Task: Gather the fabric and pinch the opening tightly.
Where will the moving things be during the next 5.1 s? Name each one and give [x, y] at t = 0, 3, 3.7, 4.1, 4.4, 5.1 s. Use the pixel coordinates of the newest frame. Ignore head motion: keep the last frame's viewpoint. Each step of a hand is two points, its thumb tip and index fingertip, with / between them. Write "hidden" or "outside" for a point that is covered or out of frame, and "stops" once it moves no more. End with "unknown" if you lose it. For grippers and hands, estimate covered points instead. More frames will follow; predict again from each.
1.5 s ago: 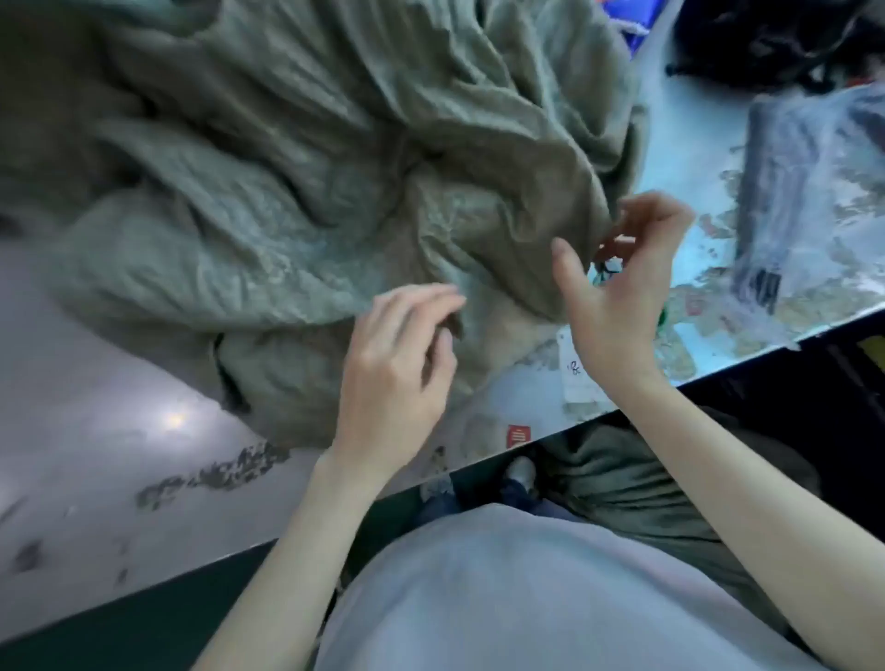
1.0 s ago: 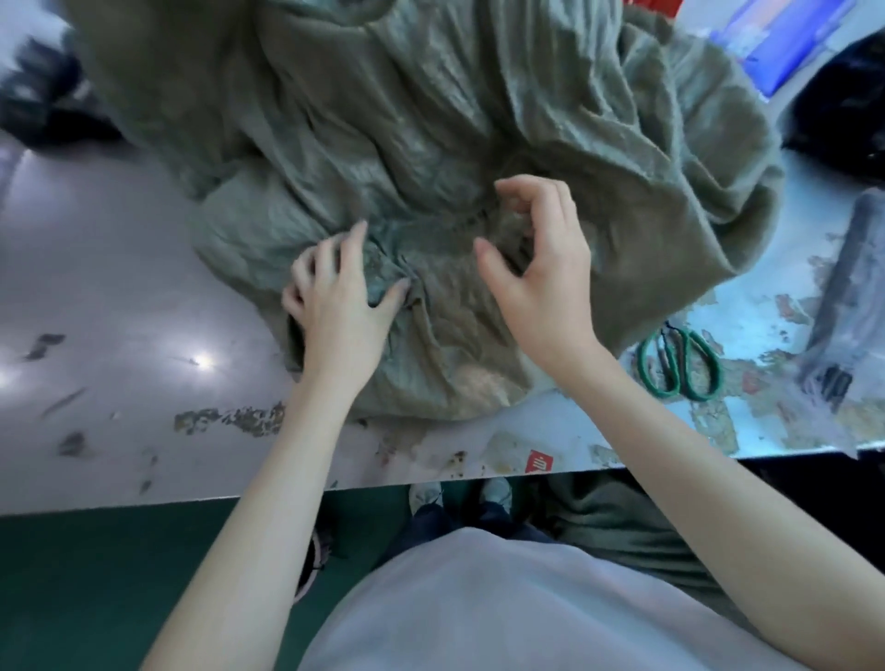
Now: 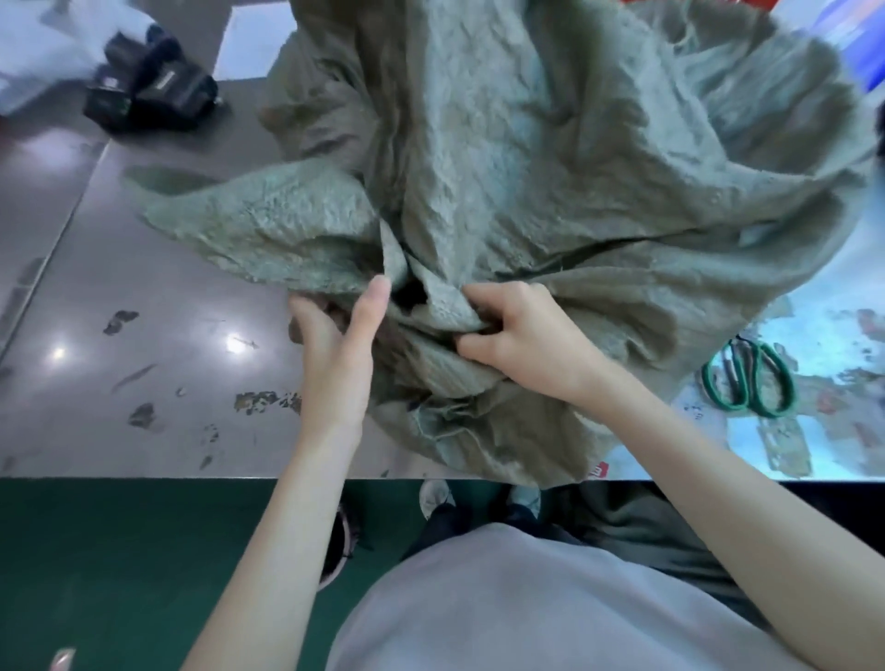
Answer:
green woven sack: [539, 208] [563, 303] [570, 310] [557, 312] [562, 324] [558, 321]
left hand: [384, 274]/[333, 263] [432, 495]/[406, 522] [489, 403]/[419, 362] [474, 423]/[442, 386] [428, 388]/[476, 403] [399, 427]/[404, 401]
right hand: [460, 344]/[473, 342] [583, 417]/[595, 393] [603, 468]/[626, 443] [598, 432]/[608, 363] [448, 503]/[481, 448] [639, 456]/[628, 403]

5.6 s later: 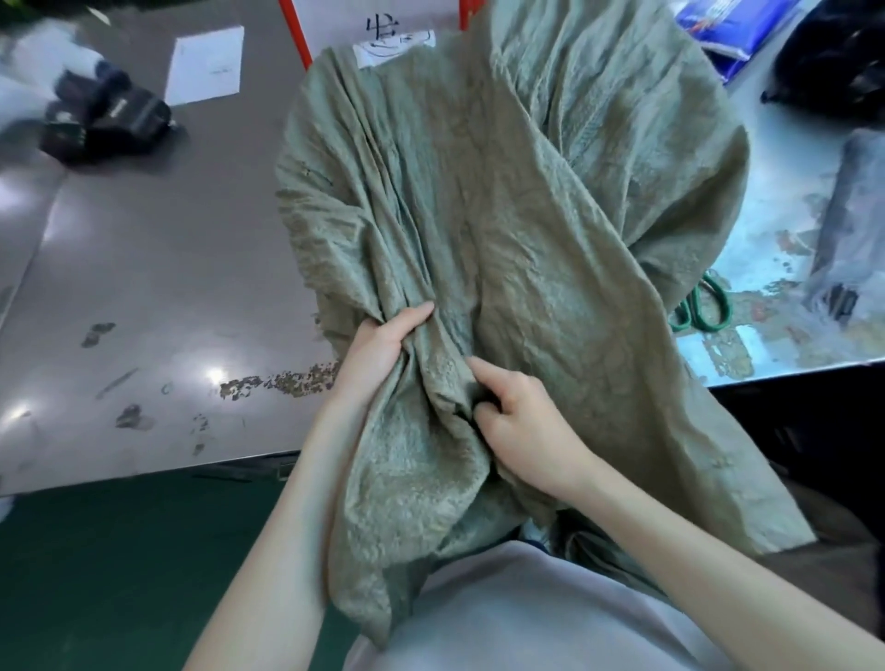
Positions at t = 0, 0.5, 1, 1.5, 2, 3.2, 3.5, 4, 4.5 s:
green woven sack: [505, 249] [494, 247] [507, 234] [515, 229] [506, 226] [493, 222] [496, 232] [500, 238] [496, 228]
left hand: [431, 304]/[435, 301] [390, 318]/[395, 317] [402, 233]/[463, 248] [461, 287]/[467, 301] [466, 261]/[472, 271] [448, 339]/[464, 305] [455, 333]/[452, 321] [513, 297]/[477, 346] [487, 308]/[472, 321]
right hand: [488, 411]/[430, 378] [488, 289]/[549, 214] [446, 352]/[426, 289] [433, 389]/[417, 346] [608, 284]/[632, 277] [499, 283]/[470, 268] [460, 390]/[508, 331] [427, 424]/[406, 381] [416, 425]/[398, 391]

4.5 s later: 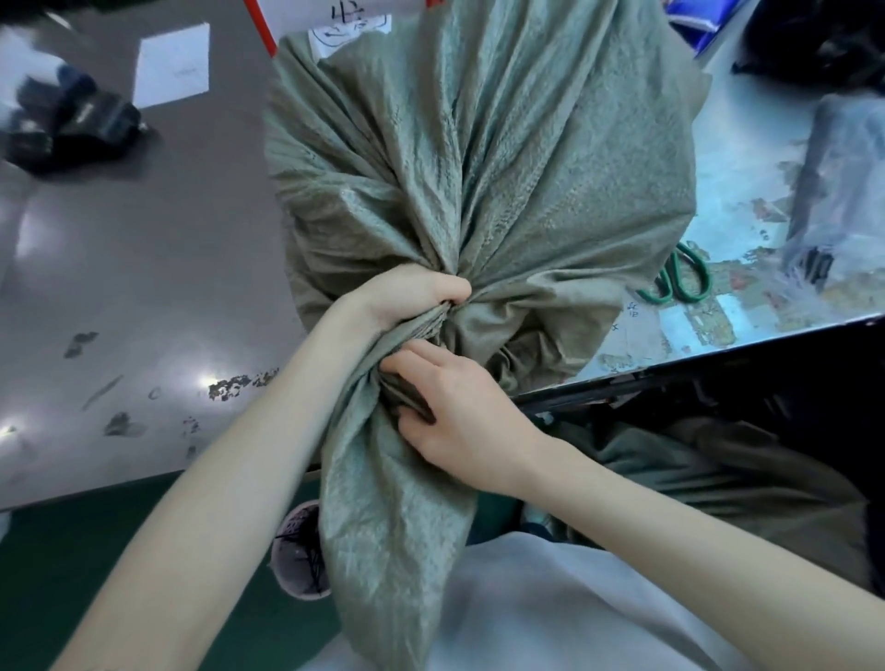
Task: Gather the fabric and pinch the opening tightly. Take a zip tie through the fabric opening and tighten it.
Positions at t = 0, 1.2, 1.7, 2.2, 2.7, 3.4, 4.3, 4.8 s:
left hand: [467, 289]/[453, 303] [481, 293]/[473, 294] [484, 296]/[485, 304] unknown
right hand: [402, 408]/[383, 375] [524, 258]/[544, 224] [487, 363]/[500, 347] [447, 334]/[441, 328] [428, 371]/[420, 367] [510, 282]/[508, 262] [539, 266]/[547, 261] [641, 291]/[638, 275]

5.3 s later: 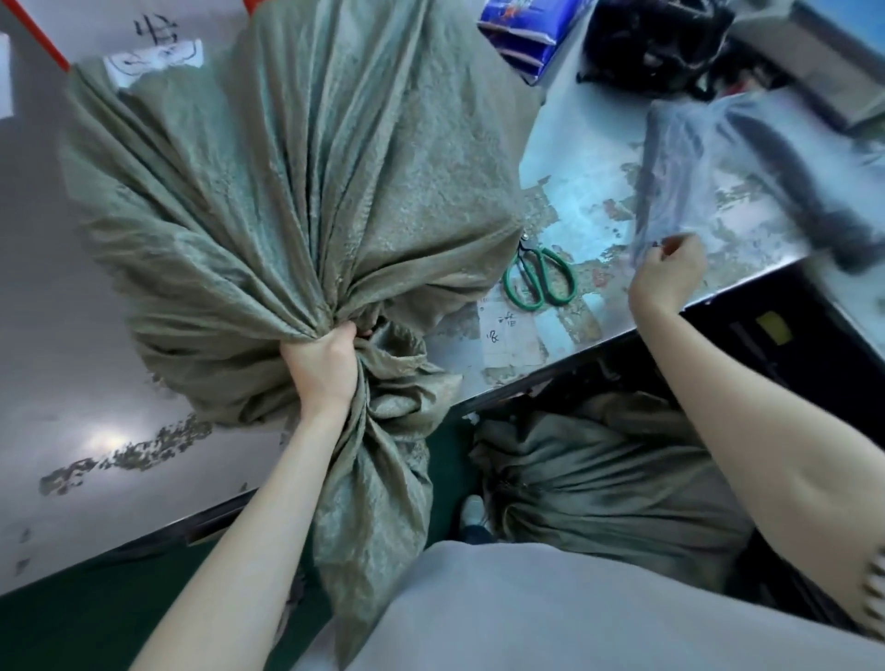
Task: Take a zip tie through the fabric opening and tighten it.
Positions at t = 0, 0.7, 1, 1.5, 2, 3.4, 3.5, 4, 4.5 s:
green woven sack: [311, 228] [320, 223] [313, 224] [310, 226] [306, 226] [287, 260] [279, 266] [253, 277] [249, 303]
black zip tie: hidden hidden hidden [660, 248] [637, 338] [543, 443] [534, 446] [537, 391] [540, 337]
left hand: [345, 321]/[331, 294] [349, 324]/[332, 287] [350, 324]/[332, 291] [348, 326]/[333, 292] [349, 326]/[336, 299] [363, 337]/[362, 332] [368, 335]/[365, 333] [303, 302]/[337, 311] [214, 377]/[265, 351]
right hand: [664, 246]/[668, 244] [674, 288]/[681, 265] [648, 281]/[659, 271] [655, 265]/[662, 266] [630, 260]/[614, 260] [460, 329]/[437, 322] [462, 329]/[436, 331] [417, 320]/[386, 319] [401, 322]/[399, 330]

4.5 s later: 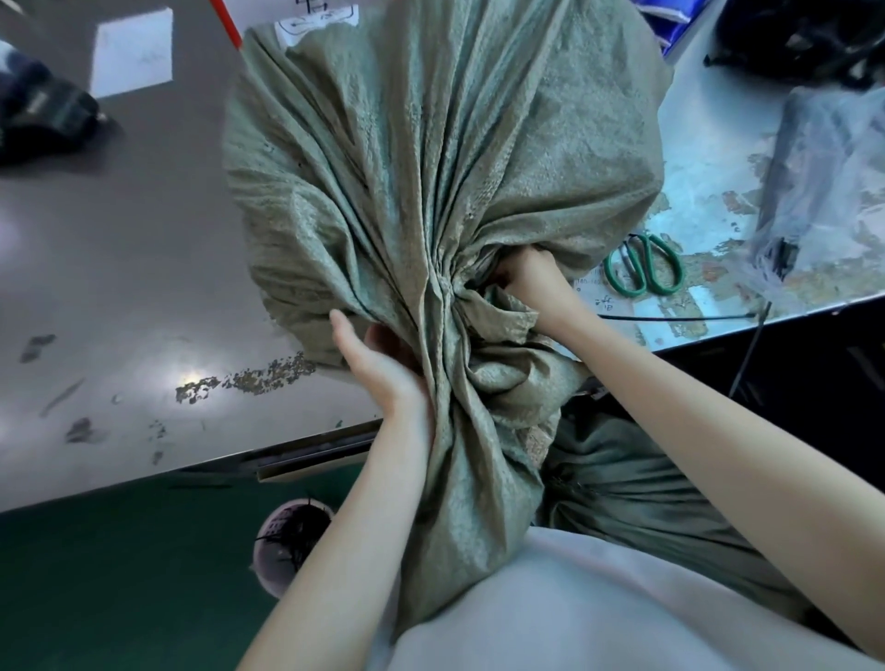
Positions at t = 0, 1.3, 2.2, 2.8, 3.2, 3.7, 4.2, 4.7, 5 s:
green woven sack: [436, 221] [414, 167] stops
black zip tie: [650, 318] [323, 307] [538, 244] [533, 199] [503, 155] [452, 125] [420, 113] [413, 130] [413, 133]
left hand: [344, 311]/[382, 297] [262, 310]/[282, 312] [313, 251]/[317, 243] [428, 202]/[435, 202] [420, 184]/[436, 203] [397, 163]/[413, 194] [375, 174]/[392, 199] [376, 172]/[391, 212] [378, 174]/[393, 212]
right hand: [505, 288]/[501, 296] [548, 306]/[546, 310] [546, 240]/[548, 237] [549, 190]/[561, 196] [512, 154]/[506, 142] [466, 119]/[462, 122] [433, 120]/[423, 138] [421, 125]/[432, 159] [422, 128]/[431, 161]

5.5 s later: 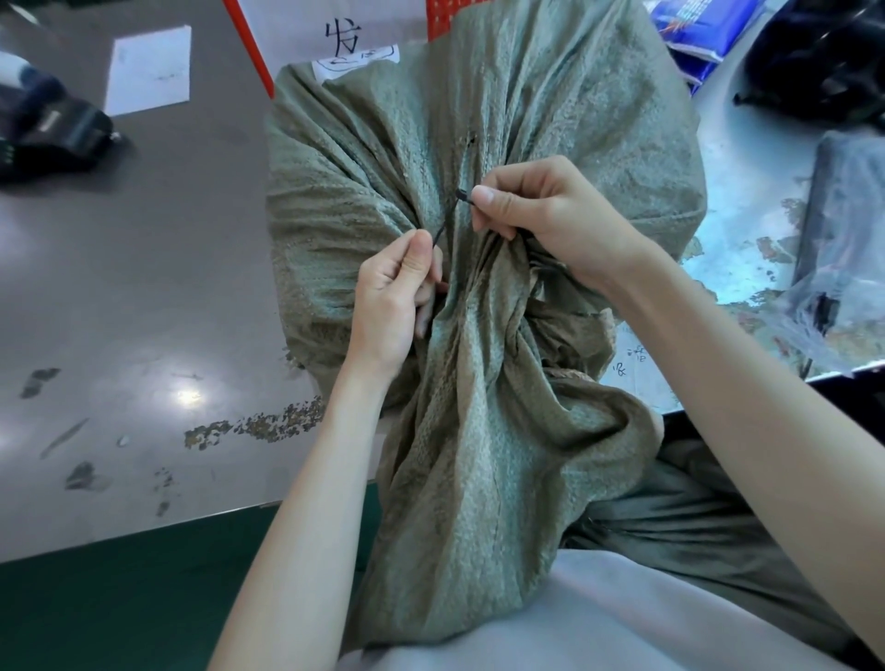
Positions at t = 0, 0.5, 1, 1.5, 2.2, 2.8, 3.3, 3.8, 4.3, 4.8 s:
black zip tie: [462, 196] [462, 194] [458, 200] [457, 197] [462, 204] [458, 212] [448, 225] [468, 230] [489, 239] [485, 251]
left hand: [417, 236]/[435, 276] [418, 233]/[434, 278] [418, 231]/[433, 276] [433, 233]/[456, 232] [435, 215]/[446, 240] [434, 221]/[437, 235] [437, 230]/[438, 229] [462, 233]/[459, 243] [470, 231]/[466, 235] [464, 273]/[454, 275]
right hand: [469, 190]/[476, 230] [473, 187]/[478, 225] [467, 193]/[473, 233] [470, 189]/[476, 230] [466, 194]/[479, 235] [463, 203]/[473, 239] [447, 224]/[464, 237] [461, 204]/[486, 235] [498, 173]/[507, 215] [550, 139]/[561, 171]

